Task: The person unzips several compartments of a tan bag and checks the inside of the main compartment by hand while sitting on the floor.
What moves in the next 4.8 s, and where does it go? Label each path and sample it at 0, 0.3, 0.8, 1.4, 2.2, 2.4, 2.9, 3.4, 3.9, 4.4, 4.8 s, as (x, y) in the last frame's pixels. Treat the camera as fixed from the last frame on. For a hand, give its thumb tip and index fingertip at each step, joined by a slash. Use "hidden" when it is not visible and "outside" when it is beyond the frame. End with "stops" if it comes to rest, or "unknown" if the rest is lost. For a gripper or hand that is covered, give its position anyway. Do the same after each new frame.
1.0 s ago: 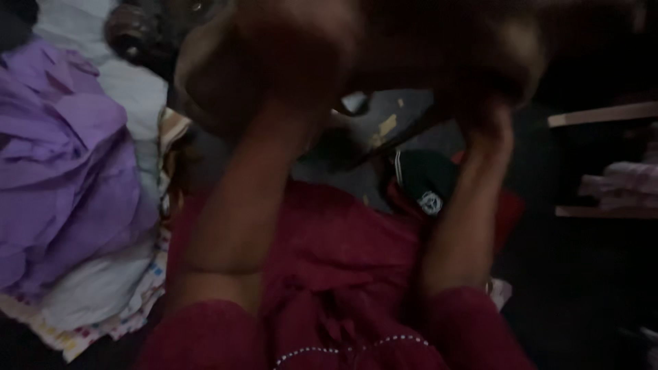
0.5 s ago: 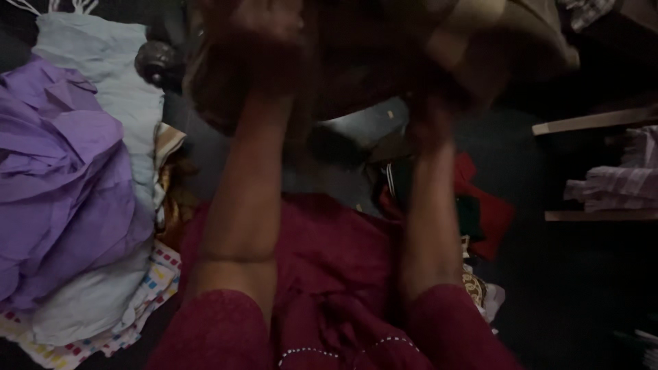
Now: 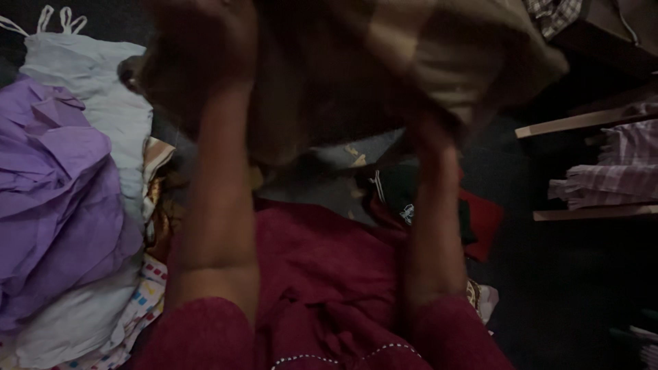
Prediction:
tan canvas bag: (350, 70) (323, 98) (384, 131) (376, 110) (351, 111) (342, 110) (327, 128) (299, 133) (300, 134) (305, 119) (301, 116)
left hand: outside outside (297, 21)/(285, 11) (270, 91)/(277, 61) (284, 127)/(276, 114) (279, 114)/(274, 100) (279, 118)/(280, 93) (266, 110)/(262, 92) (276, 104)/(281, 86) (238, 77)/(246, 55) (246, 100)/(254, 65)
right hand: (404, 81)/(394, 82) (408, 110)/(401, 112) (432, 58)/(399, 63) (455, 48)/(430, 44) (416, 43)/(383, 45) (450, 51)/(422, 47) (426, 84)/(405, 78) (305, 153)/(311, 145) (349, 176)/(349, 170) (537, 181)/(538, 176) (524, 152)/(530, 146)

